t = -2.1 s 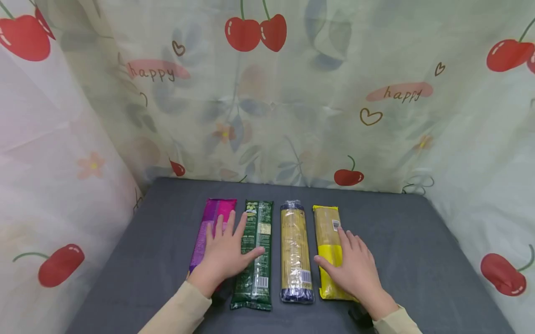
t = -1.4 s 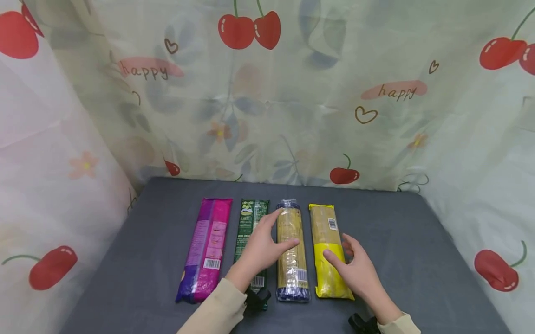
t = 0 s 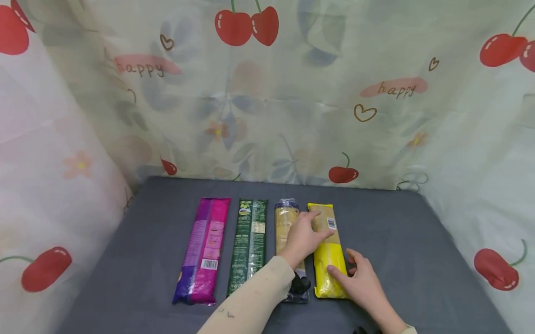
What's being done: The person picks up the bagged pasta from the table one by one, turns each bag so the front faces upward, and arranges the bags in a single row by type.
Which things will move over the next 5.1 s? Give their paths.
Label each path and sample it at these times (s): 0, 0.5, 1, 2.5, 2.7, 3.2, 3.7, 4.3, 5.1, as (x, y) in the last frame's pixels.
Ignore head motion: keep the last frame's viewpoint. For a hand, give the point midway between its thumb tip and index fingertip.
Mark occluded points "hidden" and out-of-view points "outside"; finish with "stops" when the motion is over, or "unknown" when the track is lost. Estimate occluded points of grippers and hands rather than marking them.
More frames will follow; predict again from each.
yellow pasta bag: (327, 249) (327, 249) (327, 248) (323, 233) (322, 230) (322, 238) (327, 241) (341, 232) (349, 219)
left hand: (325, 218) (326, 218) (325, 218) (315, 213) (314, 211) (310, 212) (317, 217) (334, 226) (341, 230)
right hand: (335, 254) (334, 256) (330, 260) (323, 254) (321, 255) (330, 249) (333, 251) (347, 238) (354, 226)

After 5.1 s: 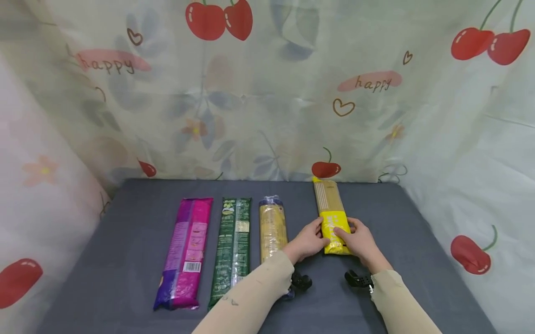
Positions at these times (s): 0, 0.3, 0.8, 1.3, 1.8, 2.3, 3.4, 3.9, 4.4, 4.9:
clear and navy pasta bag: (273, 244) (273, 244) (273, 244) (273, 244) (273, 244) (275, 246) (274, 247) (273, 244) (274, 239) (279, 224)
left hand: (325, 225) (325, 229) (311, 229) (276, 215) (270, 204) (272, 200) (267, 193) (265, 191) (262, 189) (260, 186)
right hand: (338, 221) (338, 221) (337, 218) (302, 231) (285, 251) (280, 261) (280, 260) (281, 259) (285, 252) (294, 238)

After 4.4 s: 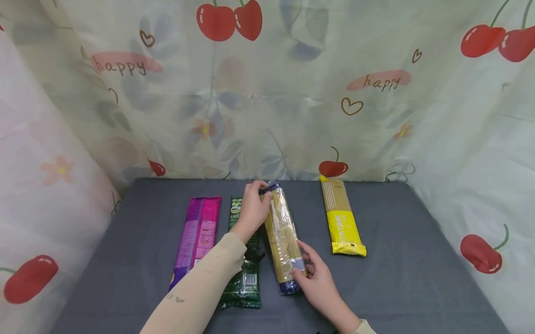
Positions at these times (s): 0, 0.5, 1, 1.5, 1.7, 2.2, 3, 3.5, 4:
clear and navy pasta bag: (283, 238) (288, 222) (289, 215) (285, 222) (285, 221) (285, 222) (281, 227) (284, 229) (290, 233)
left hand: (271, 189) (268, 185) (266, 184) (265, 191) (264, 192) (263, 190) (264, 189) (268, 191) (279, 203)
right hand: (293, 251) (303, 236) (298, 238) (287, 247) (287, 247) (291, 249) (299, 242) (297, 245) (298, 247)

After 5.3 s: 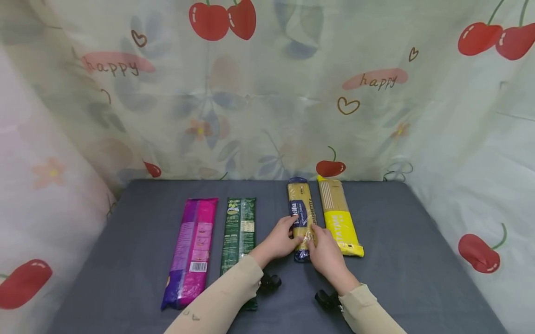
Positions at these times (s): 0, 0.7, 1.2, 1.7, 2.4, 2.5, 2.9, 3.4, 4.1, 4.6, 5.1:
left hand: (299, 223) (299, 225) (297, 227) (273, 219) (250, 213) (248, 210) (248, 202) (248, 202) (244, 206) (238, 198) (237, 188)
right hand: (308, 230) (307, 231) (308, 230) (294, 230) (271, 240) (267, 245) (253, 266) (248, 274) (249, 278) (248, 278) (255, 261)

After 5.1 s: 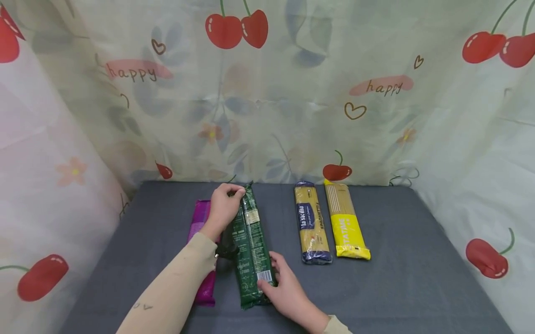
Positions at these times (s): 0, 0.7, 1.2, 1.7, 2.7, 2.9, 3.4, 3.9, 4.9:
green pasta bag with red label: (250, 246) (256, 236) (262, 215) (264, 227) (257, 226) (256, 230) (260, 235) (264, 230) (272, 227)
left hand: (246, 189) (241, 186) (244, 183) (240, 196) (231, 192) (234, 191) (244, 193) (255, 193) (265, 216)
right hand: (263, 261) (268, 249) (273, 240) (267, 249) (268, 248) (274, 245) (271, 255) (275, 248) (279, 239)

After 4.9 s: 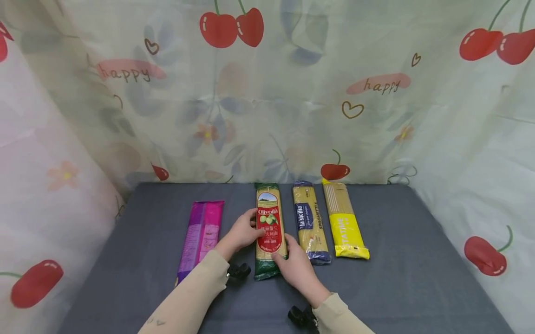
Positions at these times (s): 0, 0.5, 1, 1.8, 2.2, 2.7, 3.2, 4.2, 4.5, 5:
left hand: (263, 217) (261, 222) (262, 222) (261, 223) (261, 222) (251, 221) (220, 214) (220, 207) stops
right hand: (278, 240) (277, 242) (278, 242) (277, 242) (277, 242) (270, 238) (235, 249) (209, 278) stops

